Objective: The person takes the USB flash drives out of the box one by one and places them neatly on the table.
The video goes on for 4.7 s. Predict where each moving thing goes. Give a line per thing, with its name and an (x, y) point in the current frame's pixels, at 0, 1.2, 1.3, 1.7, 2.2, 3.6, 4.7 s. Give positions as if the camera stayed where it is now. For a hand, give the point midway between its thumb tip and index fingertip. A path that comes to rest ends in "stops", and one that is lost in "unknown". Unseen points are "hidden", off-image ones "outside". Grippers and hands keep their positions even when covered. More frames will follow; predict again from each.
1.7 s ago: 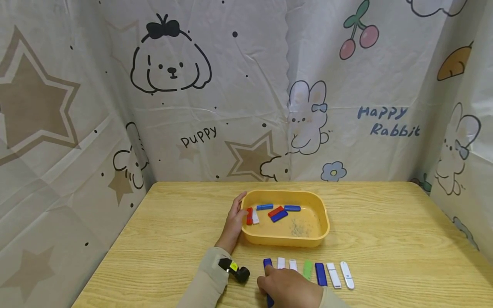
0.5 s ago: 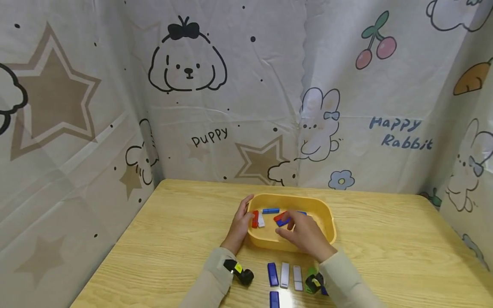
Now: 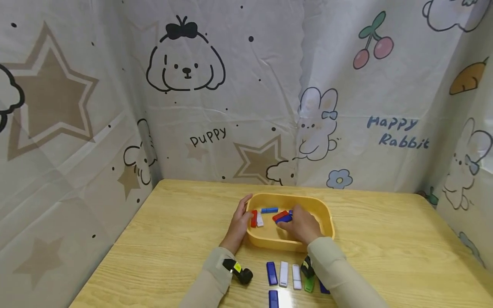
dark blue USB flash drive: (284, 219) (284, 219) (284, 219) (284, 218) (283, 217) (289, 260) (290, 299)
right hand: (279, 218) (278, 217) (278, 217) (279, 218) (276, 219) (283, 259) (282, 297)

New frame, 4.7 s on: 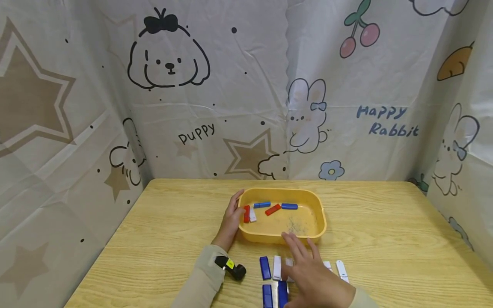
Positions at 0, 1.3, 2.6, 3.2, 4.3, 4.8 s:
right hand: (273, 292) (275, 292) (275, 215) (278, 209) stops

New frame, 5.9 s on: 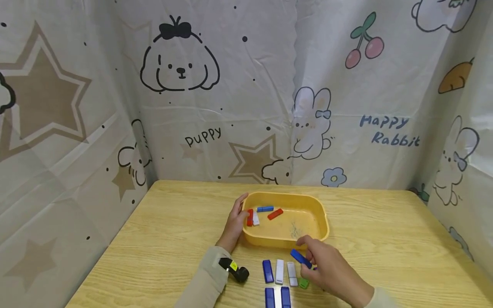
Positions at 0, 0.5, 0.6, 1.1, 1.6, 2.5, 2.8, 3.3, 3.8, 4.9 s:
rounded blue USB flash drive: (301, 258) (302, 299) (302, 299) (300, 294) stops
right hand: (291, 253) (295, 294) (294, 294) (293, 292) (291, 293) (289, 267) (283, 235) (270, 213) (266, 209) (265, 213)

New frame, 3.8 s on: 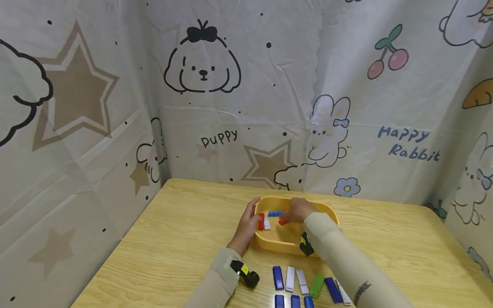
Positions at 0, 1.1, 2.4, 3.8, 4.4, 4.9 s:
red USB flash drive: (283, 221) hidden hidden (321, 284) outside outside
right hand: (279, 214) (277, 218) (280, 221) (314, 280) outside outside

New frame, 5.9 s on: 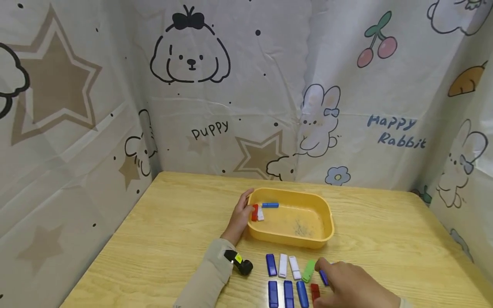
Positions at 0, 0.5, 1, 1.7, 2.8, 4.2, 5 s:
light blue USB flash drive: (270, 205) (270, 205) (270, 205) (268, 208) (269, 207) (326, 273) (334, 297)
right hand: (305, 282) (287, 221) (270, 204) (268, 205) (271, 201) (326, 275) (331, 301)

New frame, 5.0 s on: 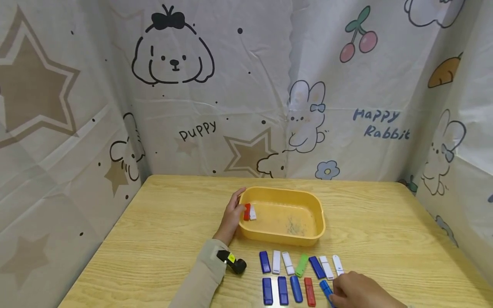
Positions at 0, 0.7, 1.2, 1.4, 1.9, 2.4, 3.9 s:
red USB flash drive: (247, 212) (247, 212) (247, 212) (247, 212) (247, 212) (247, 212) (261, 211)
right hand: (324, 295) (319, 300) (307, 270) (291, 248) (254, 207) (246, 204) (255, 213)

